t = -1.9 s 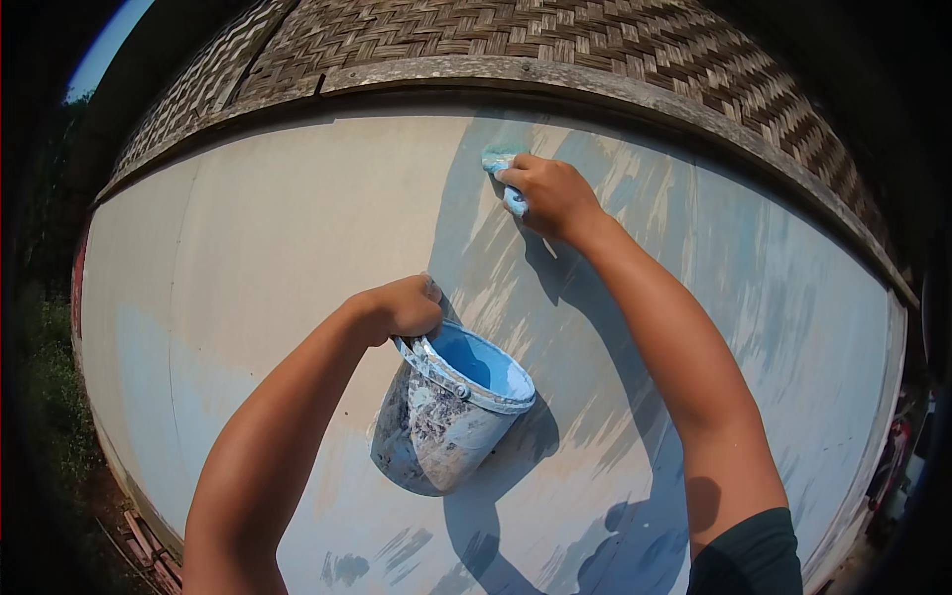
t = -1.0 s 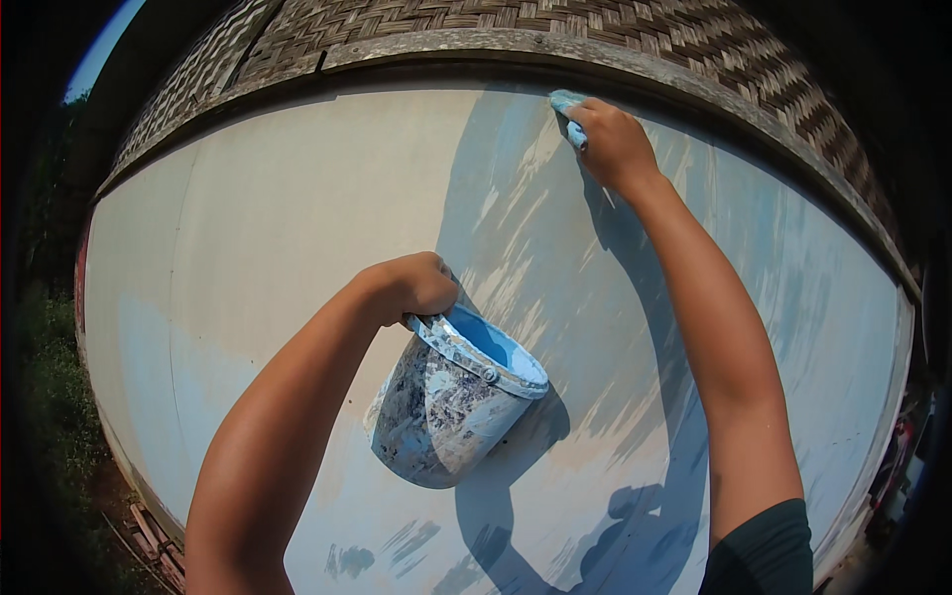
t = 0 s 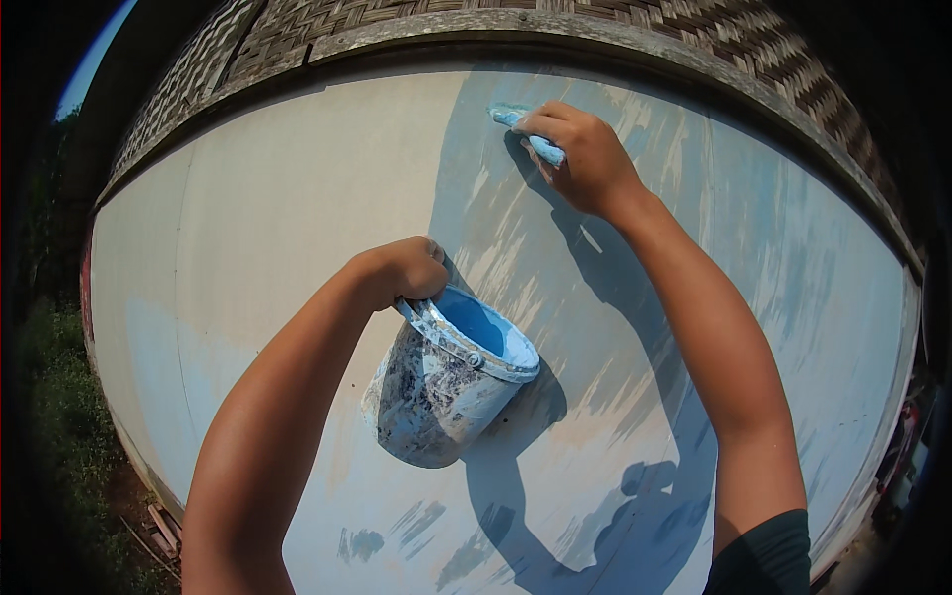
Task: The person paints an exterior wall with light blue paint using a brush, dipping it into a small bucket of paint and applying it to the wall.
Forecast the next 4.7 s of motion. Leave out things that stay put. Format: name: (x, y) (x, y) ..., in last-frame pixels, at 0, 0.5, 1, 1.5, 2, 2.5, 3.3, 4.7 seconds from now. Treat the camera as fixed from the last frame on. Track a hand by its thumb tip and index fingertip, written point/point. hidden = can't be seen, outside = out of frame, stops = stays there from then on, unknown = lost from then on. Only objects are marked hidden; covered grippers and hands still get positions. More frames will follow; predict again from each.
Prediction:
light blue paintbrush: (525, 131) (521, 136) (539, 87) (597, 87) (662, 104) (661, 89) (675, 109) (493, 153)
left hand: (428, 302)/(438, 261) (424, 304)/(430, 253) (424, 298)/(426, 243) (421, 305)/(422, 242) (420, 301)/(423, 234) (424, 310)/(434, 259) (436, 305)/(449, 259) (422, 305)/(431, 244)
right hand: (541, 162)/(522, 133) (534, 171)/(519, 148) (539, 112)/(532, 101) (593, 115)/(585, 93) (665, 121)/(660, 107) (666, 106)/(659, 90) (681, 126)/(674, 105) (502, 172)/(488, 155)

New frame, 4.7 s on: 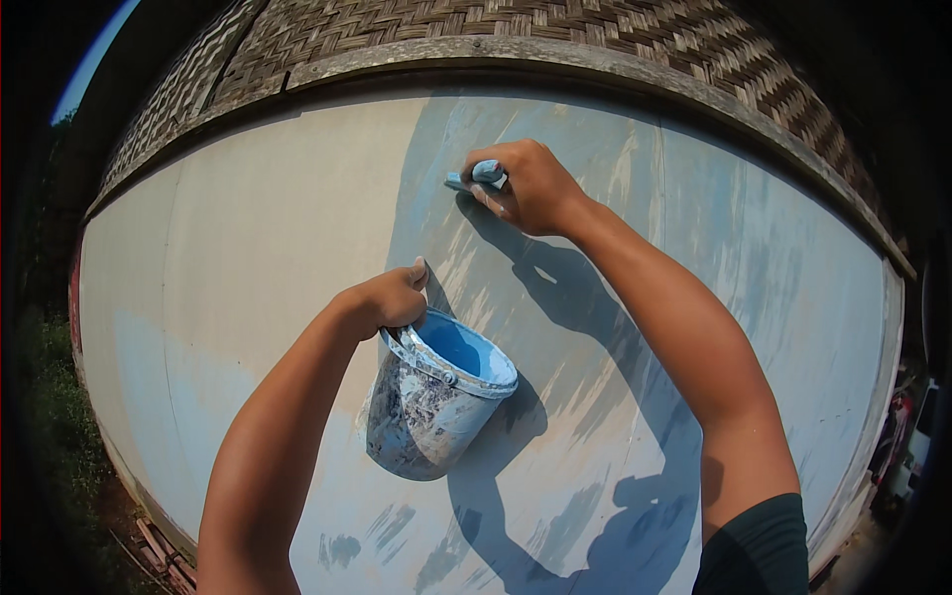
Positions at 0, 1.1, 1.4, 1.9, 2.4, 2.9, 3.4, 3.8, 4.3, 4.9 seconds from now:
small paint-splattered bucket: (436, 393) (395, 440) (353, 464) (344, 483) (338, 460) (336, 476) (342, 477) (381, 473) (438, 447) (482, 418)
light blue paintbrush: (474, 177) (486, 173) (429, 363) (460, 337) (472, 148) (461, 381) (455, 401) (575, 215) (587, 313) (598, 277)
left hand: (409, 323)/(417, 266) (337, 394)/(347, 318) (296, 424)/(311, 348) (281, 458)/(296, 414) (271, 426)/(289, 382) (266, 447)/(283, 406) (281, 452)/(298, 414) (321, 422)/(353, 388) (386, 392)/(423, 358) (434, 359)/(469, 326)
right hand: (483, 195)/(470, 179) (494, 183)/(494, 184) (438, 381)/(432, 368) (455, 365)/(462, 366) (486, 167)/(470, 146) (487, 399)/(464, 381) (461, 428)/(460, 423) (586, 234)/(571, 214) (608, 339)/(594, 328) (618, 303)/(596, 289)

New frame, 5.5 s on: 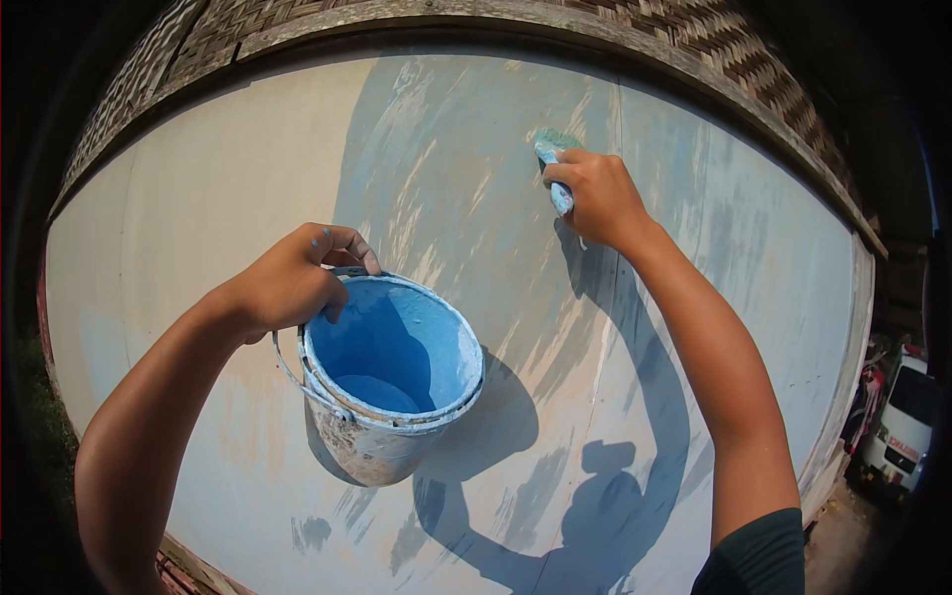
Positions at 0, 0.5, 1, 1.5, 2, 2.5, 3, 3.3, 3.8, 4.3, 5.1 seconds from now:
small paint-splattered bucket: (387, 375) (350, 352) (260, 369) (249, 416) (298, 482) (404, 560) (407, 547) (413, 556) (435, 590) (444, 590) (387, 574)
light blue paintbrush: (555, 165) (482, 100) (349, 247) (397, 244) (442, 434) (504, 550) (449, 587) outside (480, 579) (458, 579) (442, 387)
left hand: (335, 311)/(368, 279) (285, 290)/(307, 257) (189, 316)/(202, 277) (179, 388)/(189, 348) (231, 468)/(235, 438) (350, 557)/(346, 544) (378, 574)/(385, 573) (385, 583)/(393, 586) outside/(394, 586) outside/(401, 588) (345, 583)/(322, 561)
right hand: (569, 205)/(554, 183) (497, 126)/(476, 109) (370, 270)/(358, 261) (402, 270)/(405, 270) (450, 448)/(441, 434) (510, 567)/(523, 554) outside/(438, 585) outside/(423, 586) (476, 578)/(481, 578) (463, 568)/(462, 570) (446, 411)/(435, 396)

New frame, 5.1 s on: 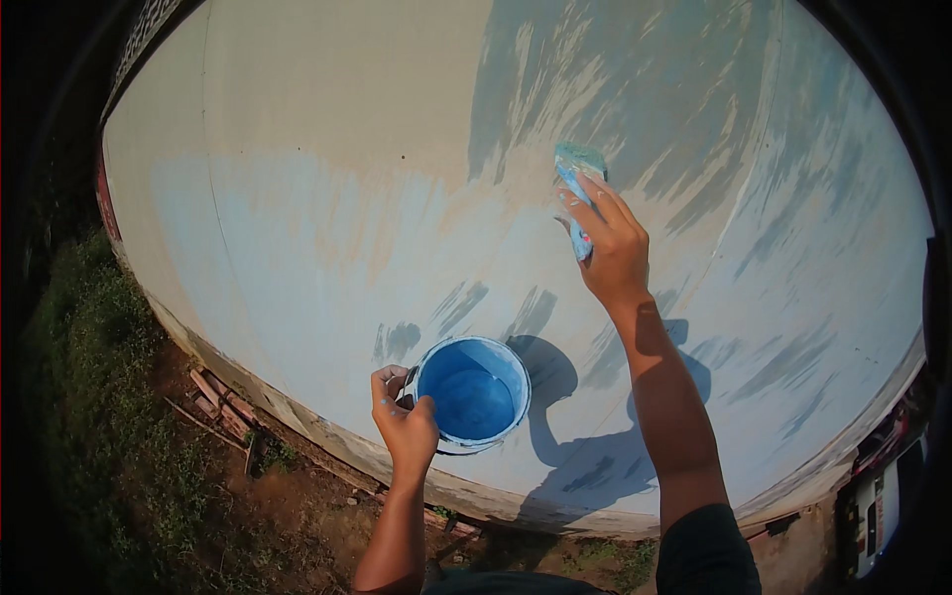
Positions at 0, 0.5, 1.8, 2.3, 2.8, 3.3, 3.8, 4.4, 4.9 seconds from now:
small paint-splattered bucket: (469, 393) (424, 418) (415, 405) (394, 415) (386, 411) (420, 412) (444, 411) (431, 411) (409, 410)
light blue paintbrush: (577, 193) (583, 169) (544, 153) (516, 133) (489, 232) (506, 297) (542, 253) (541, 262) (609, 147)
left hand: (423, 401)/(404, 374) (380, 427)/(365, 404) (373, 421)/(357, 387) (354, 429)/(337, 401) (348, 425)/(330, 399) (379, 424)/(364, 399) (405, 423)/(392, 396) (395, 424)/(378, 399) (374, 425)/(357, 401)
right hand: (576, 219)/(569, 201) (587, 200)/(580, 169) (535, 180)/(531, 172) (506, 168)/(503, 147) (492, 248)/(490, 234) (519, 301)/(512, 293) (548, 263)/(539, 250) (539, 277)/(538, 273) (585, 180)/(583, 165)

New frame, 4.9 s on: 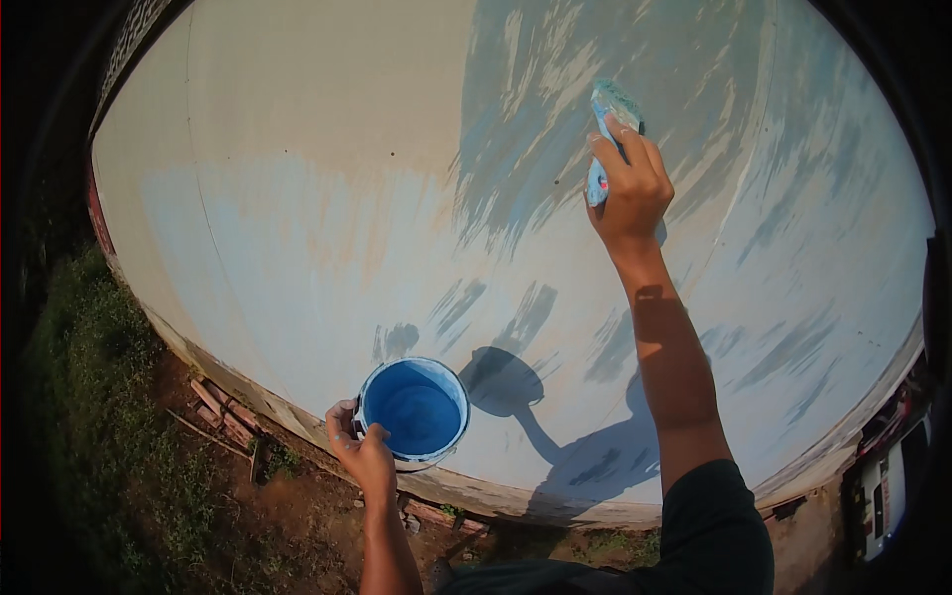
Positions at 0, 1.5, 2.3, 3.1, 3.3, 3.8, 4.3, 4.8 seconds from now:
small paint-splattered bucket: (412, 412) (452, 406) (490, 402) (487, 399) (482, 399) (449, 403) (426, 400) (395, 417)
light blue paintbrush: (610, 134) (598, 263) (598, 305) (642, 238) (619, 235) (649, 209) (480, 303) (527, 165)
left hand: (377, 429)/(358, 406) (412, 419)/(396, 395) (439, 409)/(427, 379) (442, 406)/(426, 378) (437, 409)/(420, 381) (411, 416)/(392, 394) (387, 419)/(369, 404) (366, 439)/(347, 425)
right hand: (585, 169)/(583, 153) (602, 285)/(594, 265) (605, 319)/(602, 303) (632, 261)/(633, 235) (613, 263)/(611, 244) (634, 227)/(633, 204) (488, 320)/(480, 303) (525, 191)/(520, 182)

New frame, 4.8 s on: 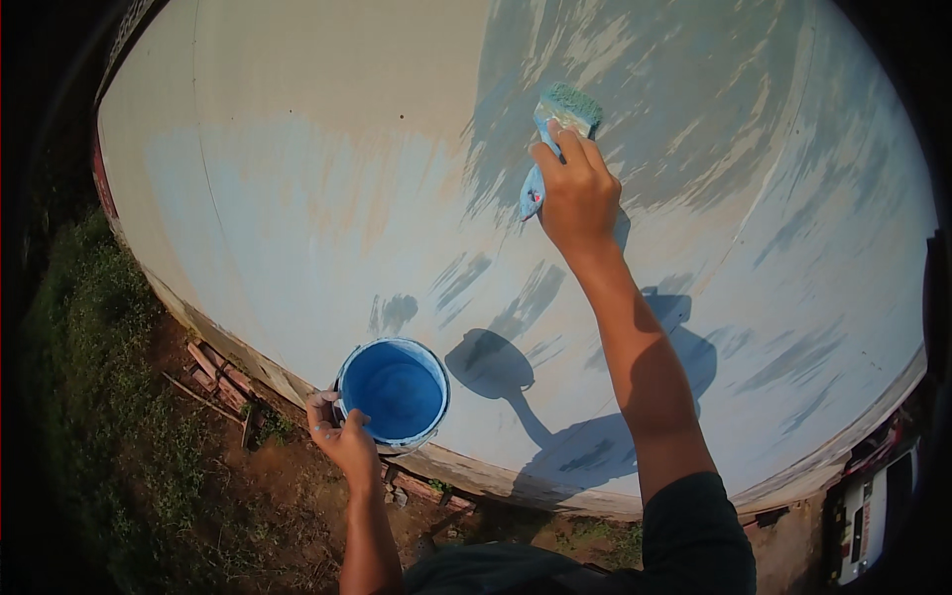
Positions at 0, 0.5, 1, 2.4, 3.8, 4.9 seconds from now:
small paint-splattered bucket: (393, 393) (390, 401) (408, 400) (527, 397) (522, 404) (551, 436)
light blue paintbrush: (555, 143) (531, 178) (456, 275) (641, 316) (572, 416) (728, 304)
left hand: (361, 413)/(342, 397) (355, 418)/(340, 403) (371, 411)/(357, 395) (483, 399)/(474, 375) (478, 410)/(478, 407) (514, 427)/(514, 400)
right hand: (550, 169)/(545, 159) (530, 193)/(526, 179) (469, 282)/(465, 277) (634, 338)/(636, 323) (565, 424)/(577, 412) (713, 311)/(728, 300)

